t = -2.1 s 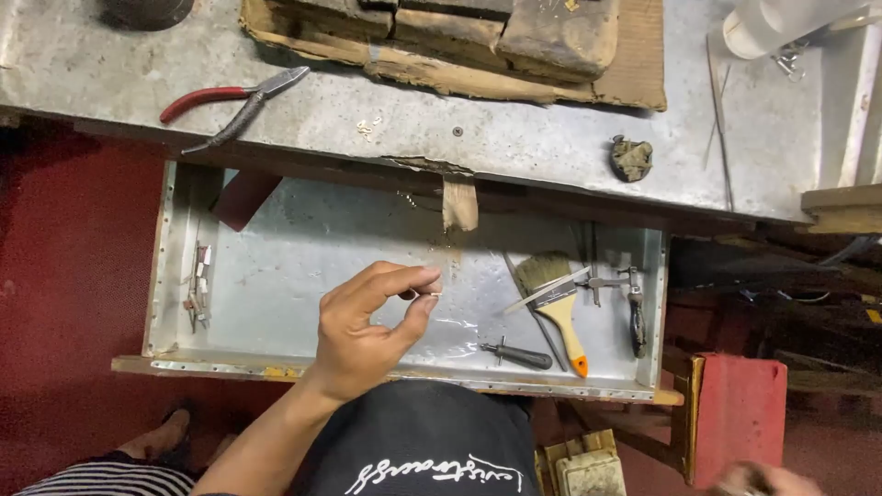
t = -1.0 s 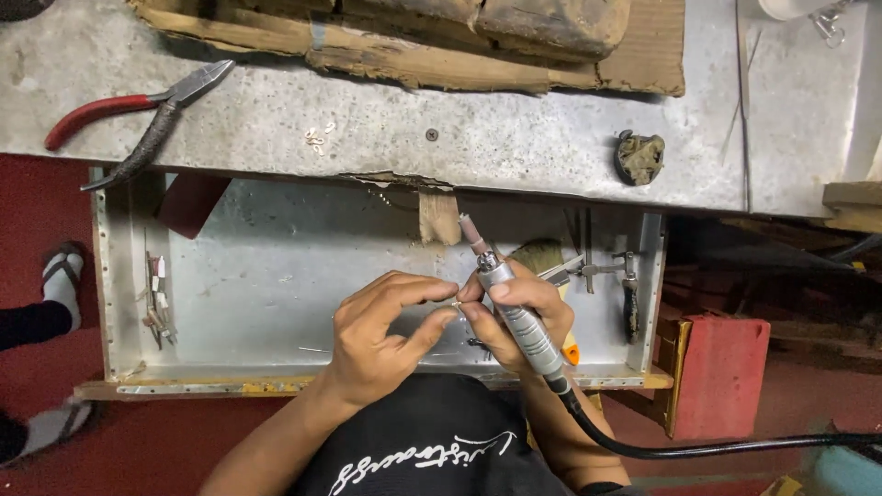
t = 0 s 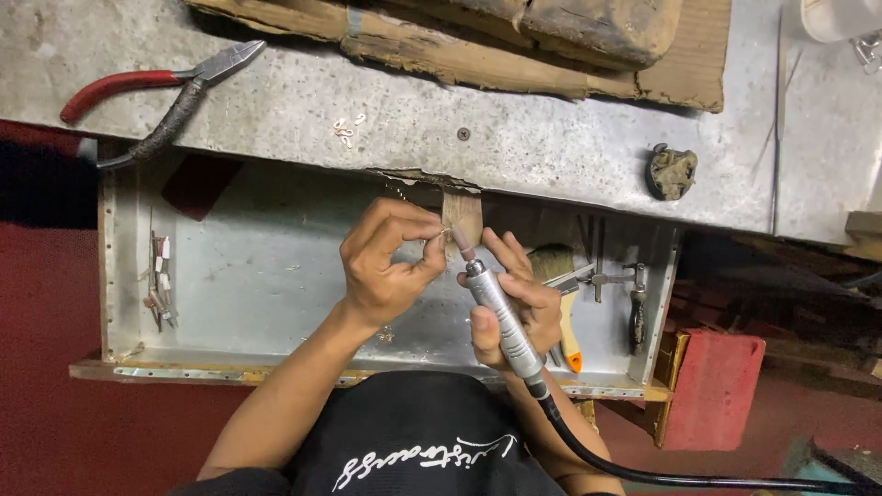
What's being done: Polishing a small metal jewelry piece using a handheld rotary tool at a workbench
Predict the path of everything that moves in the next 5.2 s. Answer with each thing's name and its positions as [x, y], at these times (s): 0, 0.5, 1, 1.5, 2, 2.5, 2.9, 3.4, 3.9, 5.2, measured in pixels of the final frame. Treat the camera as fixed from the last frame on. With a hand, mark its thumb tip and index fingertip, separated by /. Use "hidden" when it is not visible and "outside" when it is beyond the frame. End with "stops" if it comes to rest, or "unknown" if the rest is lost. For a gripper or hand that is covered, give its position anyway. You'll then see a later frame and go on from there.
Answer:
silver rotary tool handpiece with black cable: [504, 321] [500, 318] [504, 313] [495, 319] [492, 313] [481, 310] [483, 311] [485, 309] [485, 311] [486, 317]
right hand: [477, 308]/[500, 283] [470, 303]/[493, 280] [476, 298]/[499, 276] [465, 306]/[488, 282] [458, 298]/[487, 273] stops

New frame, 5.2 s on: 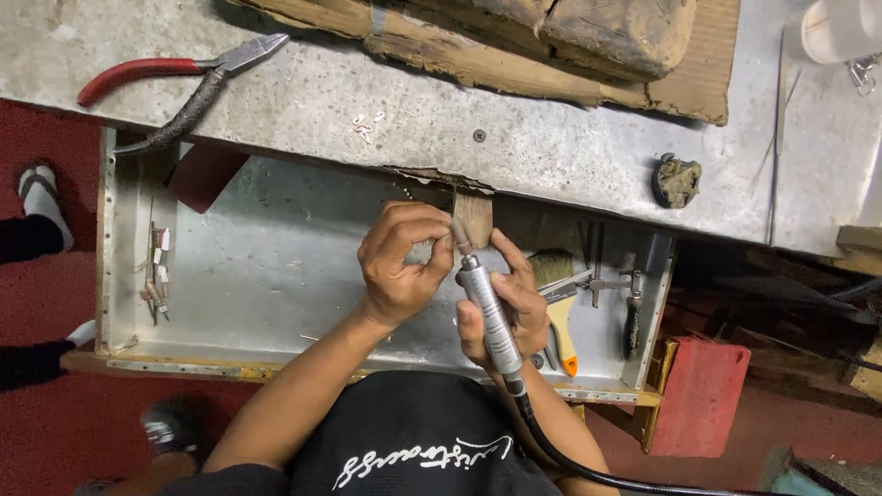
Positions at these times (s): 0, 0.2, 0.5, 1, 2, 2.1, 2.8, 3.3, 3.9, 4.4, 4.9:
silver rotary tool handpiece with black cable: [492, 317] [493, 314] [492, 314] [518, 308] [503, 317] [500, 315] [490, 312] [492, 309] [490, 307] [541, 305] [536, 301]
small metal jewelry piece: [452, 231] [454, 232] [452, 232] [468, 252] [455, 228] stops
left hand: [448, 228]/[449, 233] [450, 229]/[450, 231] [449, 228]/[450, 231] [466, 257]/[466, 260] [449, 223]/[450, 229] [450, 222]/[450, 229] [450, 223]/[450, 228] [450, 221]/[450, 226] [449, 226]/[450, 229] [446, 225]/[455, 222] [444, 226]/[455, 224]
right hand: [461, 300]/[490, 280] [464, 297]/[492, 278] [462, 296]/[491, 277] [479, 272]/[508, 267] [479, 308]/[501, 277] [474, 304]/[496, 275] [463, 298]/[489, 271] [464, 295]/[492, 268] [458, 293]/[488, 267] [528, 300]/[529, 267] [520, 295]/[521, 267]

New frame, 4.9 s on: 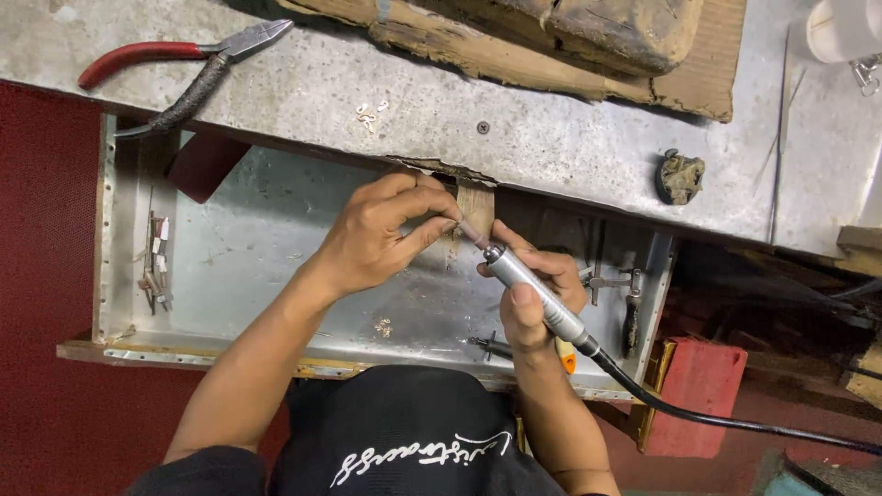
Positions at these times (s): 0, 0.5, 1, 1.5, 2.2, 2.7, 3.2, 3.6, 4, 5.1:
silver rotary tool handpiece with black cable: [537, 296] [534, 302] [527, 301] [499, 304] [520, 303] [494, 298] [490, 300] [491, 297] [491, 302] [529, 298]
left hand: [446, 219]/[457, 216] [446, 220]/[457, 216] [455, 221]/[455, 222] [457, 219]/[457, 221] [451, 220]/[451, 220] [447, 216]/[451, 216] [449, 219]/[452, 219] [448, 218]/[453, 217] [449, 219]/[453, 218] [460, 237]/[461, 236]
right hand: [522, 290]/[523, 262] [521, 292]/[519, 264] [509, 285]/[522, 257] [471, 287]/[498, 261] [488, 290]/[520, 258] [462, 286]/[492, 257] [458, 285]/[489, 255] [458, 283]/[490, 253] [460, 285]/[489, 254] [484, 270]/[512, 255]

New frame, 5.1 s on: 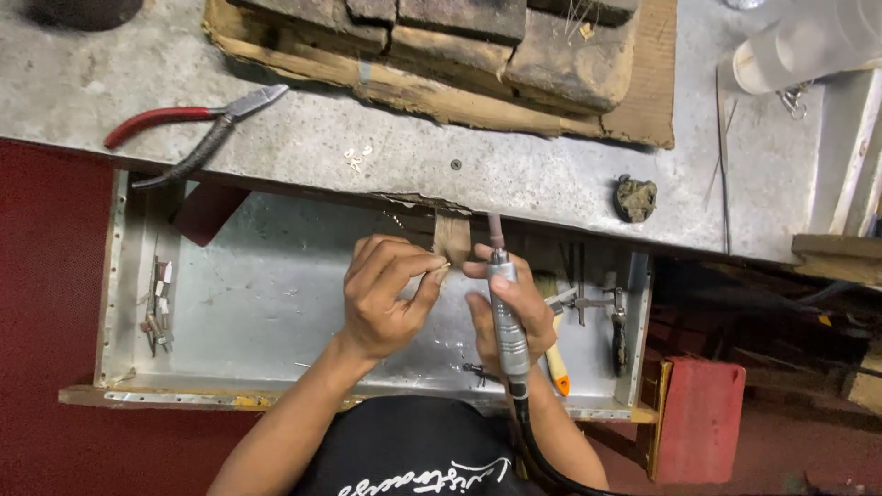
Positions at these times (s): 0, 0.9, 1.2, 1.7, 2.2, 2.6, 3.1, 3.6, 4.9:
silver rotary tool handpiece with black cable: [509, 317] [503, 318] [494, 326] [477, 327] stops
small metal jewelry piece: [448, 265] [456, 284] [441, 250] stops
left hand: [441, 265]/[443, 264] [453, 279]/[453, 282] [436, 251]/[433, 253] stops
right hand: [466, 294]/[489, 279] [460, 290]/[483, 279] [468, 322]/[485, 278] [452, 316]/[471, 283] stops

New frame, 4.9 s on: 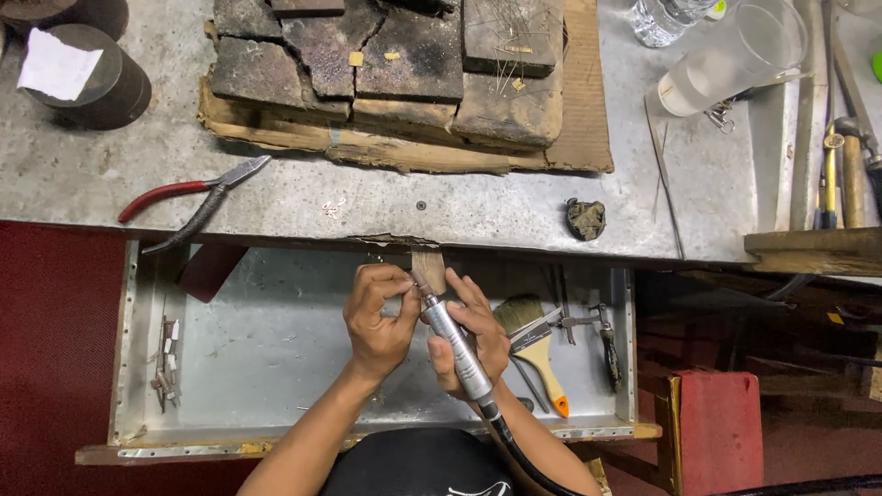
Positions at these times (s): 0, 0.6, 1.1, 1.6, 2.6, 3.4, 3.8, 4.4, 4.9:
silver rotary tool handpiece with black cable: [458, 350] [458, 348] [457, 351] [457, 352] [475, 339] [482, 346] [484, 347] [481, 351] [481, 374]
small metal jewelry piece: [415, 285] [413, 285] [415, 286] [414, 288] hidden [428, 322] [434, 326] [432, 323] hidden
left hand: [412, 282]/[410, 289] [412, 283]/[410, 289] [412, 283]/[410, 289] [413, 288]/[407, 289] [426, 314]/[423, 313] [427, 324]/[426, 320] [432, 329]/[428, 327] [428, 327]/[427, 319] outside
right hand: [430, 340]/[446, 308] [429, 340]/[445, 307] [430, 341]/[446, 307] [434, 341]/[447, 311] [437, 316]/[451, 304] [440, 325]/[453, 308] [442, 328]/[456, 311] [441, 329]/[452, 316] [450, 354]/[458, 332]

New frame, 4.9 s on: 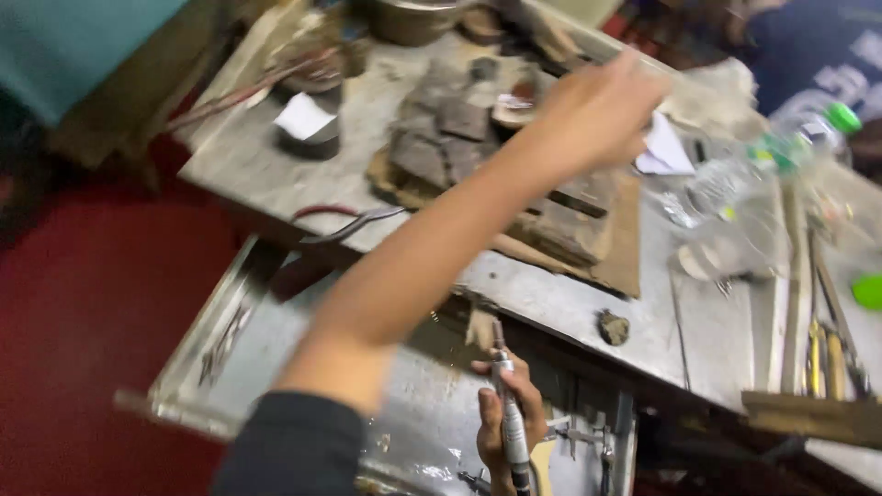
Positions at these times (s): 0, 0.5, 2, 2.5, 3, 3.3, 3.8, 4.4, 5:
silver rotary tool handpiece with black cable: [511, 413] [513, 439] [501, 428] [519, 416] [498, 421] [499, 422] [500, 420] [521, 410] [525, 415]
small metal jewelry piece: hidden hidden hidden hidden hidden hidden hidden [474, 346] [475, 378]
left hand: [636, 124]/[645, 107] [629, 16]/[637, 15] [615, 69]/[616, 66] [520, 293]/[517, 289] [600, 123]/[589, 126] [607, 83]/[611, 80] [630, 93]/[632, 92] [470, 348]/[469, 350] [472, 379]/[473, 378]
right hand: [488, 389]/[500, 371] [494, 412]/[505, 392] [467, 399]/[488, 390] [492, 388]/[509, 377] [469, 393]/[485, 384] [470, 395]/[488, 387] [472, 391]/[490, 381] [492, 385]/[515, 373] [491, 393]/[514, 378]

